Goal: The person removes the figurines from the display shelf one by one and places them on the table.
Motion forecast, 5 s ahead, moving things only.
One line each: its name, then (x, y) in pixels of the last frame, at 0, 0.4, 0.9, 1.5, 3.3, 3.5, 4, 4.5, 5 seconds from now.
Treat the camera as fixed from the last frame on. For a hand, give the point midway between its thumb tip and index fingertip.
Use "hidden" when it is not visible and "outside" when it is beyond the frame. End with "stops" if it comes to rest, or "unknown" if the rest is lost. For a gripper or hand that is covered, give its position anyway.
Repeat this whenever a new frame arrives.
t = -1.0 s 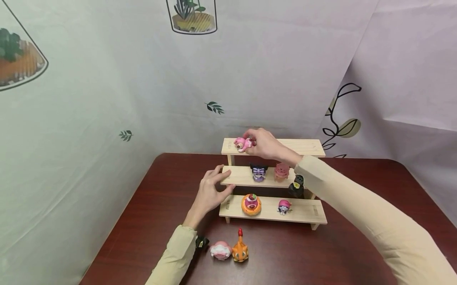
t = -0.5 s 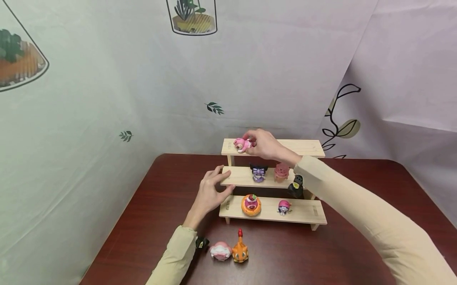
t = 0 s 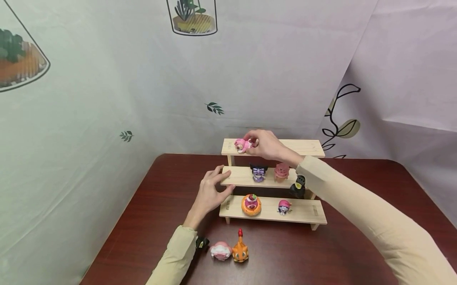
pink lying bear figurine: (244, 145) (246, 146) (246, 146) (249, 152) (264, 185) (266, 190) (268, 204) (272, 215) (270, 231)
right hand: (243, 147) (244, 147) (244, 147) (249, 154) (263, 188) (265, 193) (267, 206) (270, 219) (269, 235)

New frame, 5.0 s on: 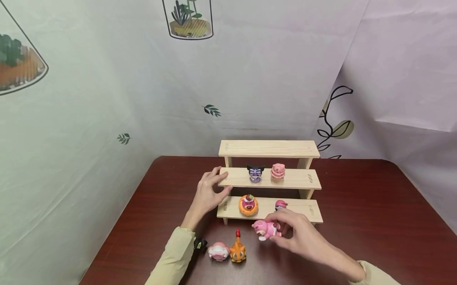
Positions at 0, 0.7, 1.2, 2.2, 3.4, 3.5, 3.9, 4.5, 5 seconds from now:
pink lying bear figurine: (266, 230) (265, 242) (262, 249) (258, 252) stops
right hand: (266, 234) (263, 247) (259, 254) (255, 256) (255, 257) (255, 257) (259, 256) (280, 221) (290, 188)

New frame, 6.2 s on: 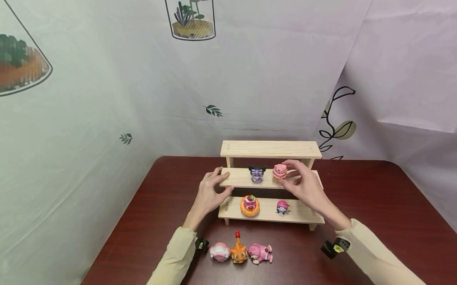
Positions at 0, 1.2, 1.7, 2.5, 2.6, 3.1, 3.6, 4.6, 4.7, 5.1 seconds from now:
round pink pig figurine: (280, 173) (282, 174) (284, 182) (284, 197) (284, 199) (284, 209) (284, 220) (284, 239) (283, 241) (283, 245)
right hand: (279, 175) (279, 176) (280, 183) (280, 200) (280, 202) (280, 213) (279, 222) (279, 244) (278, 245) (277, 250)

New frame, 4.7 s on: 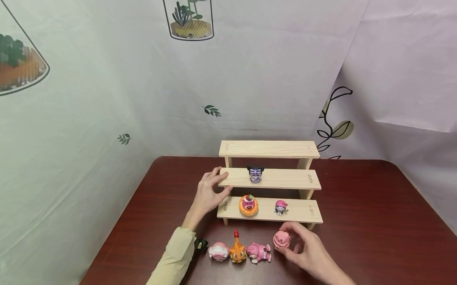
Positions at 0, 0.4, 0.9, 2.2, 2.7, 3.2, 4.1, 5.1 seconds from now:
round pink pig figurine: (281, 240) (281, 245) (281, 249) stops
right hand: (277, 245) (276, 249) (276, 254) (282, 254) (293, 237) (288, 212) (269, 183) (258, 175)

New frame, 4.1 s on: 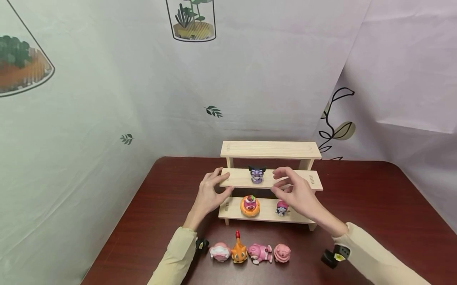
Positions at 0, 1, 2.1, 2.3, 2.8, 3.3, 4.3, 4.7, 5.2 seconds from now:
black and purple Kuromi figurine: (257, 175) (257, 175) (257, 175) (258, 174) (260, 175) (266, 179) (277, 190) (282, 195) (289, 202)
right hand: (271, 183) (259, 175) (253, 175) (253, 175) (256, 176) (262, 181) (273, 192) (278, 197) (286, 203)

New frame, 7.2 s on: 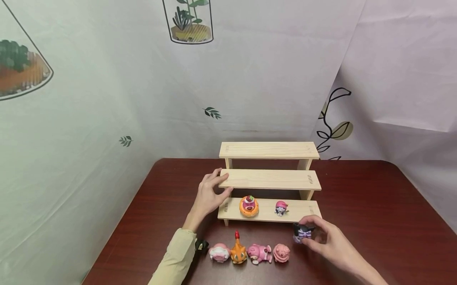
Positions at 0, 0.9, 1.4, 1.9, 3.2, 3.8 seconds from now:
black and purple Kuromi figurine: (303, 233) (304, 244) (302, 246) (302, 248) (300, 251) (300, 251)
right hand: (299, 237) (299, 247) (299, 250) (299, 253) (298, 256) (309, 241)

